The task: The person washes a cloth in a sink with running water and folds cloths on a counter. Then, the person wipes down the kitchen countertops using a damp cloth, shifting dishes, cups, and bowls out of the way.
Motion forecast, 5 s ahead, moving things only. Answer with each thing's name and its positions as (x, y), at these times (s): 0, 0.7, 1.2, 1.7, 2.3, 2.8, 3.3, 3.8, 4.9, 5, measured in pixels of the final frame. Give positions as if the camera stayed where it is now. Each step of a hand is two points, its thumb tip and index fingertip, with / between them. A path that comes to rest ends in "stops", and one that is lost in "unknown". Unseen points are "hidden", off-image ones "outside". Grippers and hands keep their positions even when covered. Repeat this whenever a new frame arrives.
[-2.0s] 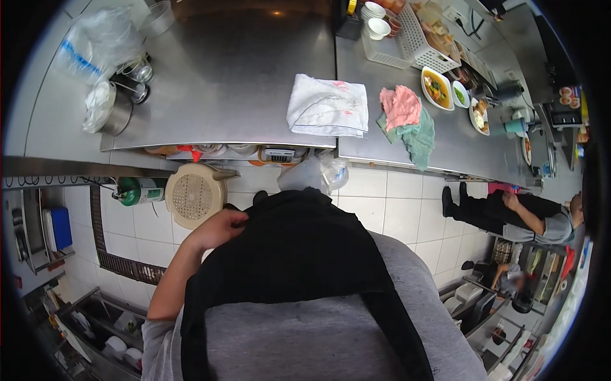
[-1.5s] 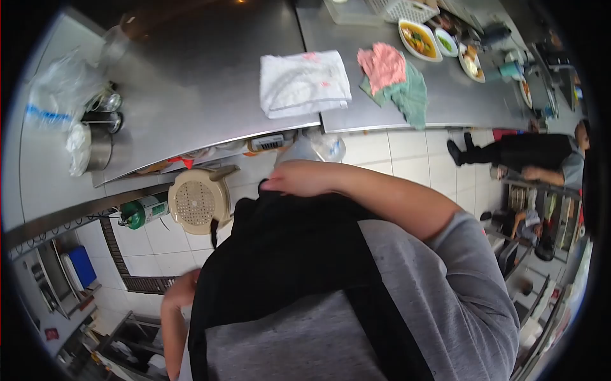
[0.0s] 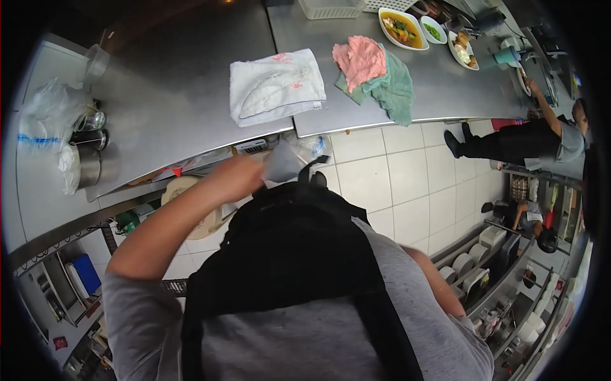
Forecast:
left hand: (260, 190)/(256, 188) (211, 280)/(214, 274) (276, 216)/(274, 212) (191, 145)/(191, 123) (197, 242)/(198, 228) (223, 300)/(223, 296) (206, 274)/(199, 270) (212, 272)/(204, 252) (179, 264)/(175, 250) (180, 265)/(176, 250)
right hand: (381, 260)/(381, 260) (288, 212)/(290, 201) (385, 259)/(380, 252) (342, 207)/(335, 199) (232, 235)/(228, 222) (236, 237)/(230, 236) (233, 243)/(223, 251) (218, 249)/(210, 251) (183, 205)/(189, 200) (183, 209)/(185, 205)

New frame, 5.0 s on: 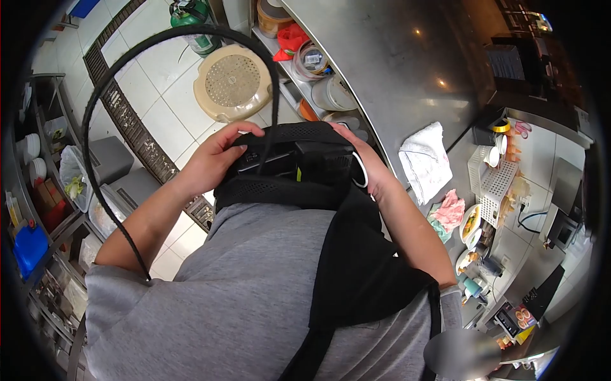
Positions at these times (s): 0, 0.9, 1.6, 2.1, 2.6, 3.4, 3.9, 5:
black electronic device with power bank: (301, 162) (300, 154) (295, 155) (309, 134) (347, 96) (339, 109) (336, 109) (331, 108)
left hand: (245, 149)/(263, 134) (241, 173)/(254, 147) (234, 182)/(253, 141) (242, 156)/(248, 130) (270, 112)/(301, 119) (287, 168)/(300, 128) stops
right hand: (335, 135)/(323, 124) (328, 140)/(316, 132) (329, 135)/(317, 135) (336, 144)/(325, 138) (366, 128)/(349, 110) (368, 135)/(348, 102) (367, 138)/(348, 104) unknown

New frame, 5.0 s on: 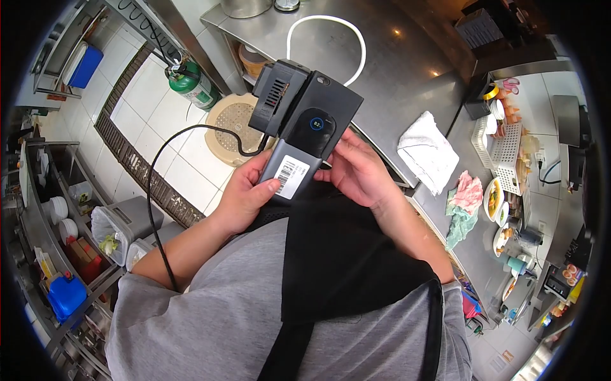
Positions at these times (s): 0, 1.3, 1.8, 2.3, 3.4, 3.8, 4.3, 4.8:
black electronic device with power bank: (301, 126) (305, 144) (294, 165) (292, 166) (280, 160) stops
left hand: (281, 181)/(288, 152) (280, 185)/(281, 150) (255, 196)/(263, 161) (255, 196)/(259, 162) (240, 192)/(239, 161) (236, 192)/(234, 181) (223, 223)/(226, 226) (227, 214)/(231, 213)

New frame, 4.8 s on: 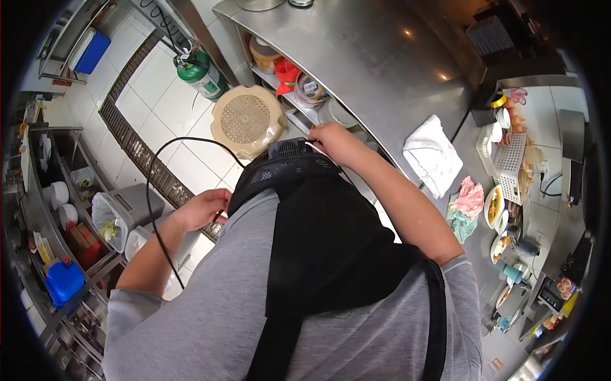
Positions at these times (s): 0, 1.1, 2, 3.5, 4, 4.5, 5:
left hand: (231, 206)/(236, 205) (229, 182)/(234, 179) (221, 206)/(224, 208) (336, 139)/(343, 135) (373, 277)/(391, 271) (362, 268)/(389, 264) (363, 264)/(387, 256)
right hand: (318, 146)/(308, 139) (290, 139)/(296, 134) (291, 150)/(296, 149) (395, 282)/(393, 272) (378, 294)/(380, 288) (373, 279)/(375, 273) (370, 267)/(370, 262)

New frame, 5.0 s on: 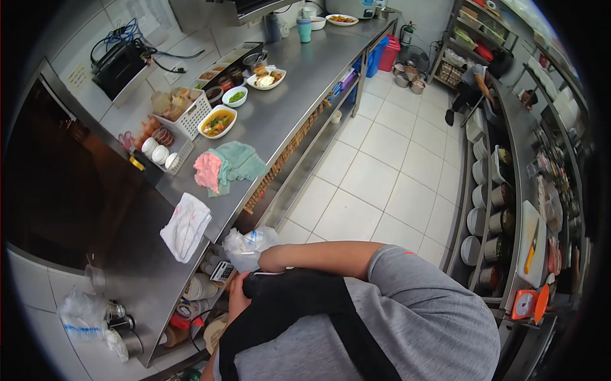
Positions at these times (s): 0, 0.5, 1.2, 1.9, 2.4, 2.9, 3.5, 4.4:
white towel with pink print: (186, 227) (186, 227) (185, 223) (185, 254) (176, 256) (163, 274) (111, 245) (173, 245)
left hand: (260, 292)/(247, 273) (248, 296)/(239, 274) (172, 241)/(168, 239) (142, 281)/(138, 279) (142, 279)/(141, 281) (162, 278)/(153, 264) (108, 219)/(103, 223) (188, 232)/(181, 220)
right hand: (274, 275)/(273, 272) (264, 268)/(262, 268) (185, 232)/(182, 229) (190, 224)/(191, 213) (159, 222)/(154, 208) (190, 224)/(181, 214) (193, 224)/(189, 214) (196, 221)/(191, 215)

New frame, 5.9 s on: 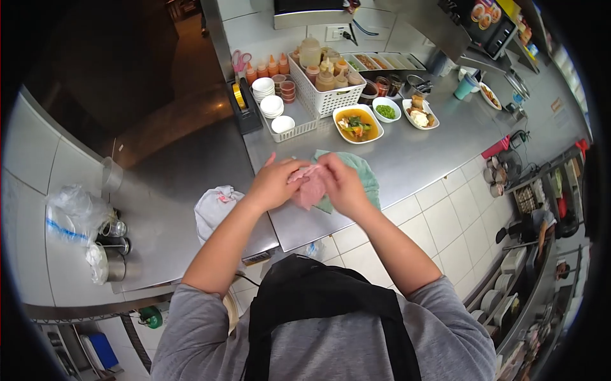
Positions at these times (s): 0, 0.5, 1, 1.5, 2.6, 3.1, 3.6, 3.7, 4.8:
pink cloth: (309, 187) (291, 196) (263, 185) (259, 206) (277, 204) (265, 157) stops
small teal cloth: hidden hidden (317, 175) (317, 175) hidden (302, 178) (306, 182) (307, 182) (348, 232)
left hand: (301, 178)/(307, 164) (244, 184)/(235, 187) (206, 222)/(213, 214) (217, 209)/(214, 199) (265, 185)/(275, 173) (248, 144)/(242, 139) (273, 169)/(273, 153) (291, 170)/(283, 159) (347, 219)/(348, 210)
right hand: (320, 168)/(319, 164) (344, 161)/(342, 156) (327, 180)/(322, 177) (294, 178)/(294, 174) (281, 179)/(270, 180) (306, 167)/(308, 157) (513, 359)/(506, 317) (496, 376)/(499, 328) (355, 229)/(354, 222)

